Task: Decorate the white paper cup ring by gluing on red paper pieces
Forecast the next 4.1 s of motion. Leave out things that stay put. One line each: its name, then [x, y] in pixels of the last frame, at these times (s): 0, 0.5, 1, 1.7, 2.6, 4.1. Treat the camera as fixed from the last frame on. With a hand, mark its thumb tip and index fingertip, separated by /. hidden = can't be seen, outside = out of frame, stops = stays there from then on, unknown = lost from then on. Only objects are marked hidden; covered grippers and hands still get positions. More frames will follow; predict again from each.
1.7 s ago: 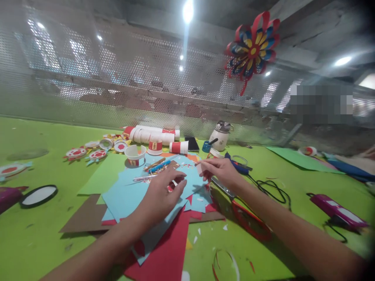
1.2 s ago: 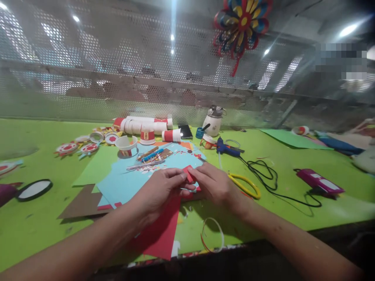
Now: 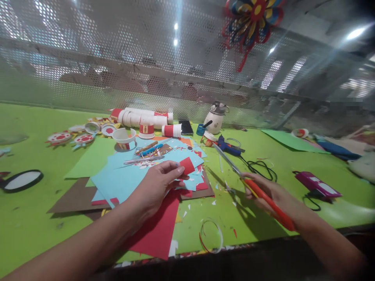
scissors with red and yellow handles: [245, 180] [221, 199] [218, 202] [218, 204] [219, 206] [224, 193]
small red paper piece: [186, 166] [177, 153] [178, 157] [178, 158] [178, 159] [179, 163]
left hand: [188, 168]/[182, 171] [178, 157]/[172, 161] [177, 160]/[174, 164] [178, 161]/[175, 164] [177, 163]/[172, 166] [183, 165]/[176, 168]
right hand: [248, 199]/[237, 177] [219, 217]/[212, 199] [212, 212]/[208, 203] [211, 211]/[205, 201] [210, 213]/[204, 204] [216, 198]/[214, 193]

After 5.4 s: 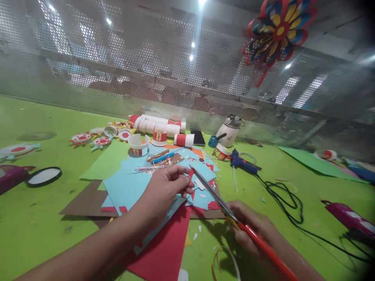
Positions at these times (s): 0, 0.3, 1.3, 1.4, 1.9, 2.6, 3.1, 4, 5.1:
scissors with red and yellow handles: [233, 219] [234, 221] [237, 223] [236, 223] [238, 224] [246, 226] [243, 226] [239, 229] [239, 229]
small red paper piece: [191, 173] [192, 173] [193, 174] [194, 174] stops
left hand: [195, 177]/[193, 176] [196, 178]/[193, 177] [198, 178]/[195, 180] [199, 178]/[195, 181] [198, 179]/[196, 183] [200, 179]/[199, 184] [202, 180]/[197, 184] stops
right hand: [231, 228]/[225, 222] [230, 231]/[226, 223] [238, 237]/[225, 223] [239, 238]/[224, 223] [242, 240]/[222, 222] [263, 247]/[234, 233] [257, 249]/[228, 226] [248, 248]/[222, 225] [243, 248]/[223, 228]

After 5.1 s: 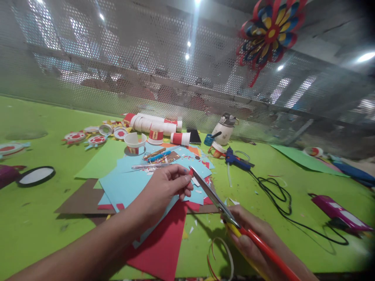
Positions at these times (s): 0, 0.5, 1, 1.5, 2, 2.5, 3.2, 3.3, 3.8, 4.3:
scissors with red and yellow handles: [232, 220] [232, 220] [232, 220] [238, 222] [237, 228] [234, 225] stops
right hand: [235, 237]/[218, 221] [236, 237]/[217, 220] [233, 233]/[216, 218] [243, 237]/[221, 221] [234, 244]/[224, 223] [230, 243]/[223, 222] [228, 243]/[220, 219] [228, 242]/[220, 219] [231, 243]/[220, 219] [228, 242]/[218, 222]

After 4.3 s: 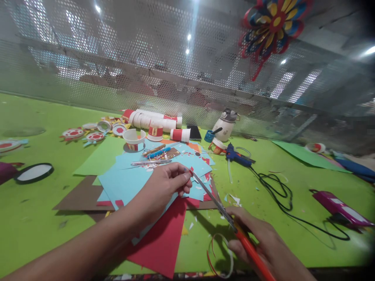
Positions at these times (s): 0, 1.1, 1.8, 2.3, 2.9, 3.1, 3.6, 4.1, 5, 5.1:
small red paper piece: [192, 169] [190, 173] [175, 153] [186, 166] [189, 168] [190, 168] [189, 170] [188, 171] [190, 168] [190, 168]
left hand: [195, 174]/[191, 178] [195, 173]/[189, 178] [181, 157]/[177, 161] [192, 168]/[188, 174] [193, 171]/[189, 176] [193, 171]/[189, 177] [193, 172]/[187, 177] [192, 173]/[186, 177] [193, 171]/[189, 174] [193, 171]/[189, 175]
right hand: [228, 238]/[218, 218] [224, 233]/[217, 217] [224, 229]/[220, 212] [227, 236]/[220, 219] [226, 238]/[218, 219] [224, 237]/[217, 220] [222, 235]/[213, 215] [220, 232]/[213, 212] [228, 238]/[222, 219] [227, 239]/[221, 220]

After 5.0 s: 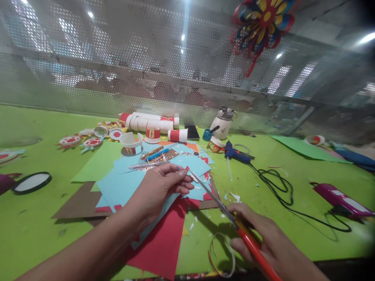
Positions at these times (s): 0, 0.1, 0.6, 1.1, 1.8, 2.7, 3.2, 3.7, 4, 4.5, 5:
scissors with red and yellow handles: [236, 222] [234, 223] [230, 223] [230, 223] [230, 225] [227, 223] stops
right hand: [229, 237]/[222, 218] [227, 238]/[221, 219] [225, 238]/[217, 220] [224, 237]/[216, 218] [226, 241]/[216, 218] [221, 236]/[214, 213] [220, 233]/[212, 210] [222, 235]/[212, 213] stops

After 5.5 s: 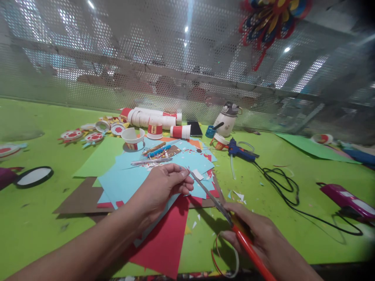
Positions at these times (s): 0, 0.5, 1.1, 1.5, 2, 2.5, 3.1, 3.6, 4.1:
scissors with red and yellow handles: [231, 221] [239, 190] [244, 200] [237, 214] stops
small red paper piece: [189, 170] [173, 148] [154, 154] [146, 162] [141, 173] [136, 164] [183, 165] stops
left hand: [192, 172]/[188, 175] [172, 148]/[171, 153] [159, 157]/[154, 160] [150, 165]/[147, 169] [140, 175]/[137, 178] [134, 167]/[132, 171] [184, 180]/[188, 170] [186, 170]/[188, 171] [180, 169]/[183, 170]
right hand: [222, 231]/[214, 208] [232, 195]/[233, 188] [233, 193]/[231, 184] [193, 158]/[194, 158] [185, 161]/[185, 155] [182, 162]/[182, 157] [183, 167]/[187, 172] stops

